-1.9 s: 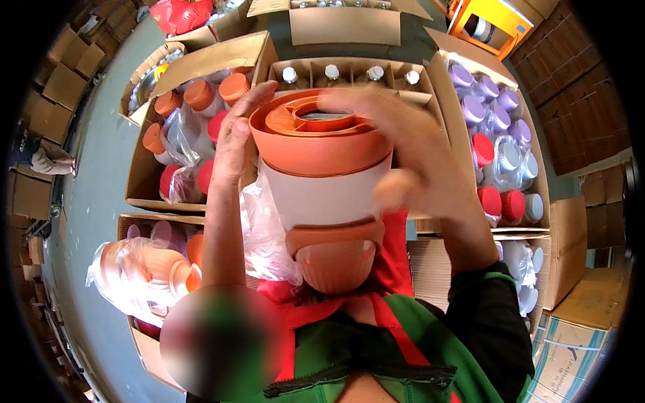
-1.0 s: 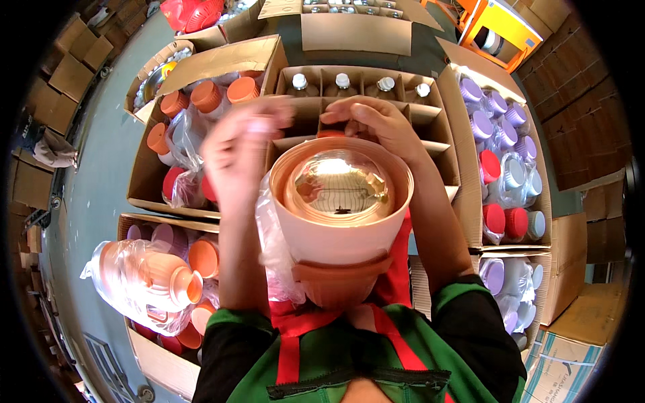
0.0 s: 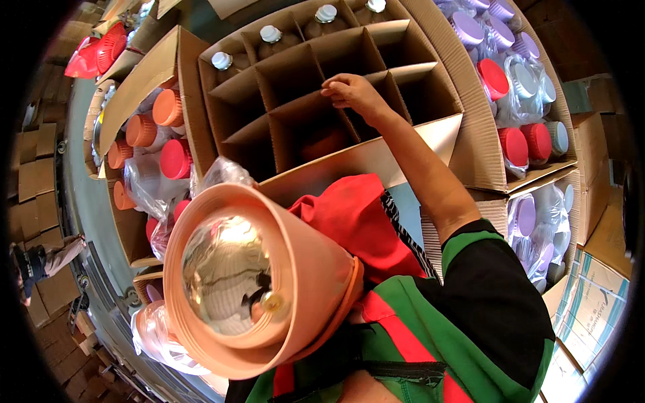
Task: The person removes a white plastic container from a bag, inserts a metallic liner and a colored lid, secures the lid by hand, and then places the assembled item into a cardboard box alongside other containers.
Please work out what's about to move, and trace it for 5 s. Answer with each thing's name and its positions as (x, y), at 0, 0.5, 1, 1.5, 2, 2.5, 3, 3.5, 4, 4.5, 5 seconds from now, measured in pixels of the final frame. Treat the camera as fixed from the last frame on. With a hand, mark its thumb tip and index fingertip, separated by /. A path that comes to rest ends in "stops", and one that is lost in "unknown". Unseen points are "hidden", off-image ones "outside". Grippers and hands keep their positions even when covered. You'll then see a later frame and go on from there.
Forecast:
peach and orange thermos body: (264, 277) (264, 277) (264, 277) (322, 272) (314, 270) (308, 273) (319, 266) stops
orange screw-on base lid: (322, 143) (314, 157) (216, 48) (209, 392) (200, 356) (192, 339) (80, 389) hidden hidden hidden hidden
black threaded plug: hidden hidden (267, 64) (199, 299) (194, 269) (149, 253) (107, 233) (113, 367) (106, 343) (103, 322) (99, 340)
left hand: (179, 196)/(193, 179) (170, 196)/(182, 179) (112, 254)/(119, 175) (216, 350)/(175, 268) (143, 320)/(185, 202) (152, 263)/(167, 246) (65, 251)/(71, 188) unknown
right hand: (328, 87)/(322, 89) (308, 158)/(316, 154) outside (328, 366)/(264, 260) (260, 364)/(233, 259) (293, 133)/(243, 158) (108, 143)/(58, 122) (150, 311)/(45, 293) unknown

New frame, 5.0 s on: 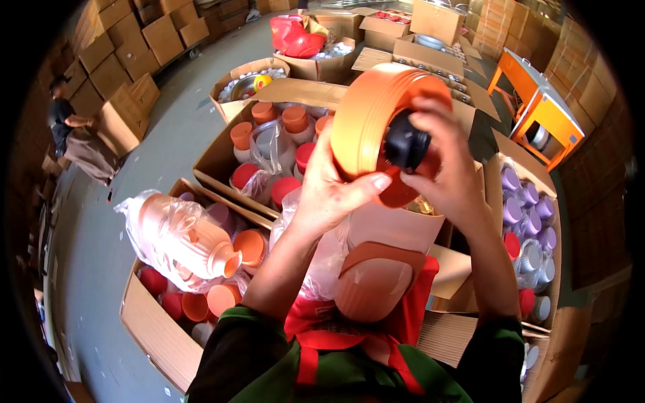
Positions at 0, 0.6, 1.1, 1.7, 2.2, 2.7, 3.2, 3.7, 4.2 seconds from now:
orange screw-on base lid: (388, 133) (373, 127) (376, 134) (387, 140) (392, 159) (357, 148) (359, 138) (329, 124) (345, 134)
black threaded plug: (406, 140) (391, 134) (392, 140) (381, 143) (371, 146) (375, 144) (378, 142) (385, 149) (363, 138)
left hand: (381, 163)/(348, 107) (370, 173)/(338, 118) (379, 179)/(347, 126) (394, 209)/(372, 164) (383, 212)/(381, 180) (379, 219)/(336, 159) (374, 204)/(324, 136) (305, 163)/(298, 118) (350, 185)/(309, 128)
right hand: (408, 174)/(416, 118) (386, 168)/(406, 106) (390, 172)/(403, 114) (392, 159)/(398, 122) (396, 165)/(381, 168) (370, 190)/(388, 122) (366, 171)/(398, 120) (390, 183)/(395, 118) (366, 170)/(375, 110)

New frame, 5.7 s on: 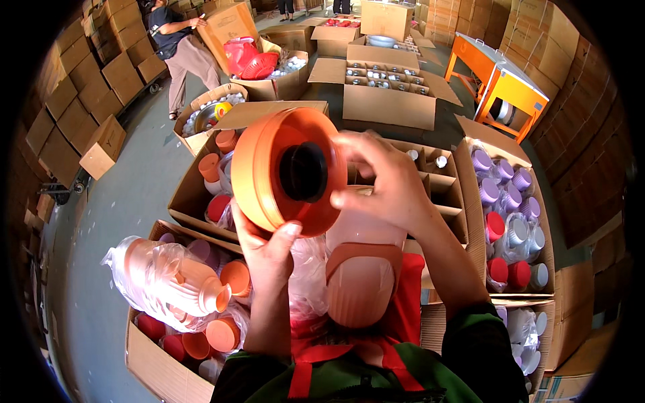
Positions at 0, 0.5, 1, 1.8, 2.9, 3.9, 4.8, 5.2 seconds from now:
peach and orange thermos body: (363, 262) (363, 262) (363, 262) (363, 262) (360, 268) (360, 275) (362, 271) (362, 268)
orange screw-on base lid: (289, 172) (285, 178) (323, 180) (359, 169) (366, 203) stops
black threaded plug: (302, 171) (312, 174) (336, 180) (359, 187) (367, 183) (362, 190) (373, 189) (369, 189)
left hand: (304, 225)/(256, 182) (330, 240)/(262, 192) (338, 240)/(288, 200) (329, 190)/(332, 150) (356, 223)/(346, 186) (367, 216)/(350, 196) (323, 182)/(326, 162) (344, 201)/(332, 162)
right hand: (338, 194)/(340, 161) (319, 190)/(321, 137) (316, 195)/(310, 147) (392, 137)/(375, 143) (414, 192)/(387, 186) (404, 184)/(380, 194) (423, 206)/(392, 194) (444, 189)/(392, 177)

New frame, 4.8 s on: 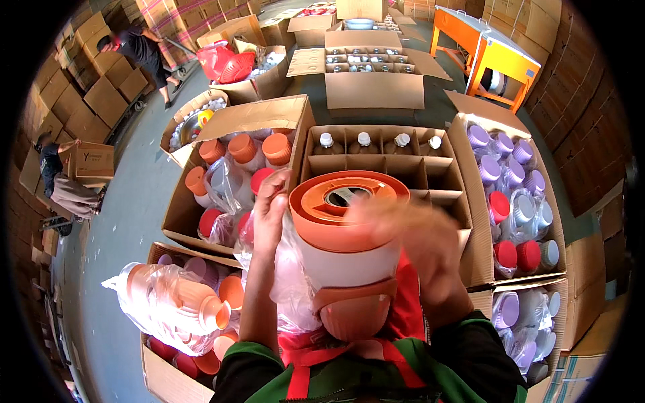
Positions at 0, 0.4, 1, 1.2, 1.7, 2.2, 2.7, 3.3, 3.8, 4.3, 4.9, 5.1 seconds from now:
peach and orange thermos body: (353, 281) (352, 278) (348, 279) (351, 282) (354, 281) (353, 281) (352, 290) (353, 286) (353, 286) (346, 271) (317, 244) (364, 246)
orange screw-on base lid: (349, 210) (347, 211) (343, 213) (353, 210) (351, 210) (351, 212) (350, 220) (349, 220) (349, 220) (363, 213) (274, 153) (359, 129)
black threaded plug: (349, 198) (345, 198) (340, 199) (353, 197) (351, 198) (351, 203) (351, 212) (347, 205) hidden hidden hidden hidden
pinkish clear plastic bag: (290, 277) (290, 277) (290, 277) (290, 277) (290, 277) (278, 266) (211, 214) (299, 191) (342, 204) (336, 253) (312, 221) (368, 219)
left hand: (294, 196)/(298, 169) (319, 214)/(302, 170) (288, 208)/(315, 205) (341, 233)/(334, 219) (355, 232)/(349, 214) (261, 210)/(238, 194) (182, 194)/(192, 182) (300, 184)/(300, 178) (278, 244)/(281, 235) (314, 331)/(320, 327) (296, 254)/(287, 235) (324, 229)/(321, 213)
right hand: (405, 221)/(368, 205) (431, 195)/(369, 182) (385, 215)/(356, 199) (398, 178)/(366, 184) (395, 158)/(359, 177) (407, 176)/(377, 191) (414, 184)/(385, 203) (354, 184)/(345, 187) (423, 230)/(420, 225) (412, 205)/(399, 188) (369, 271)/(358, 242) (414, 282)/(414, 251)

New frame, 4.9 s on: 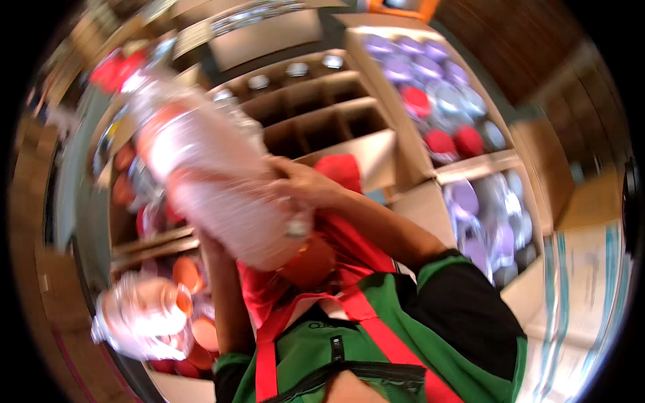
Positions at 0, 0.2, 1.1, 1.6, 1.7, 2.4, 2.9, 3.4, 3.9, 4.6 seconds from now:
peach and orange thermos body: (232, 191) (273, 174) (509, 231) (499, 205) (490, 196) stops
orange screw-on base lid: (167, 126) (235, 69) (484, 186) hidden hidden hidden hidden hidden hidden hidden
pinkish clear plastic bag: (217, 171) (267, 146) (506, 224) (495, 210) (488, 199) (490, 214) stops
white and grey thermos body: hidden (505, 196) (505, 196) (505, 196) (505, 196) (535, 224) (558, 166) (240, 189) (268, 215) (231, 263)
clear plastic bag: hidden (504, 200) (504, 200) (504, 200) (504, 200) (537, 221) (556, 170) (266, 196) (261, 187) (201, 256)
grey screw-on base lid: hidden hidden hidden hidden hidden hidden (546, 219) (126, 146) (250, 113) (209, 254)
left hand: (222, 212)/(210, 199) (233, 175)/(230, 162) unknown
right hand: (281, 193)/(261, 171) (339, 192)/(324, 159) (496, 254)/(492, 248) (482, 226)/(479, 230) (480, 218)/(477, 221) (535, 204)/(530, 213) (567, 47)/(565, 48) (395, 338)/(400, 323) (295, 128)/(276, 146) (270, 208)/(256, 199)

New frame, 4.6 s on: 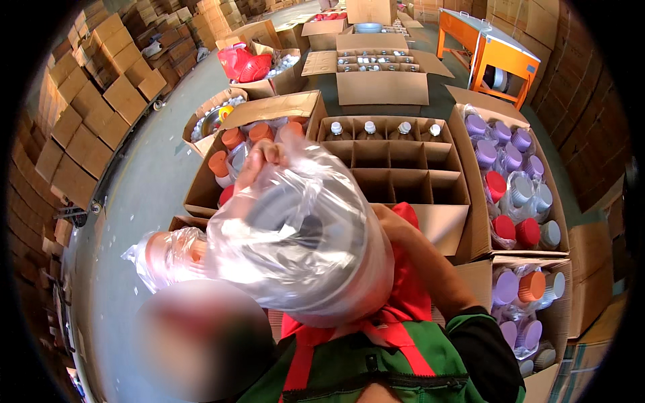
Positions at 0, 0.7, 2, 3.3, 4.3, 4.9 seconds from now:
white and grey thermos body: (317, 247) (393, 198) (354, 223) (353, 223) (358, 238) (373, 251)
clear plastic bag: (297, 232) (410, 189) (292, 114) hidden hidden hidden
grey screw-on base lid: (297, 237) (443, 173) (359, 177) (348, 152) (351, 125) (341, 129)
left hand: (251, 153)/(269, 157) (348, 262)/(343, 232) (179, 106)/(207, 81) (302, 129)/(331, 122) (309, 116)/(335, 112) (321, 136)/(331, 135)
right hand: (356, 227)/(346, 217) (414, 225)/(403, 216) (386, 164)/(362, 160) (359, 174)/(355, 156) (388, 126)/(371, 128) (400, 139)/(404, 128)

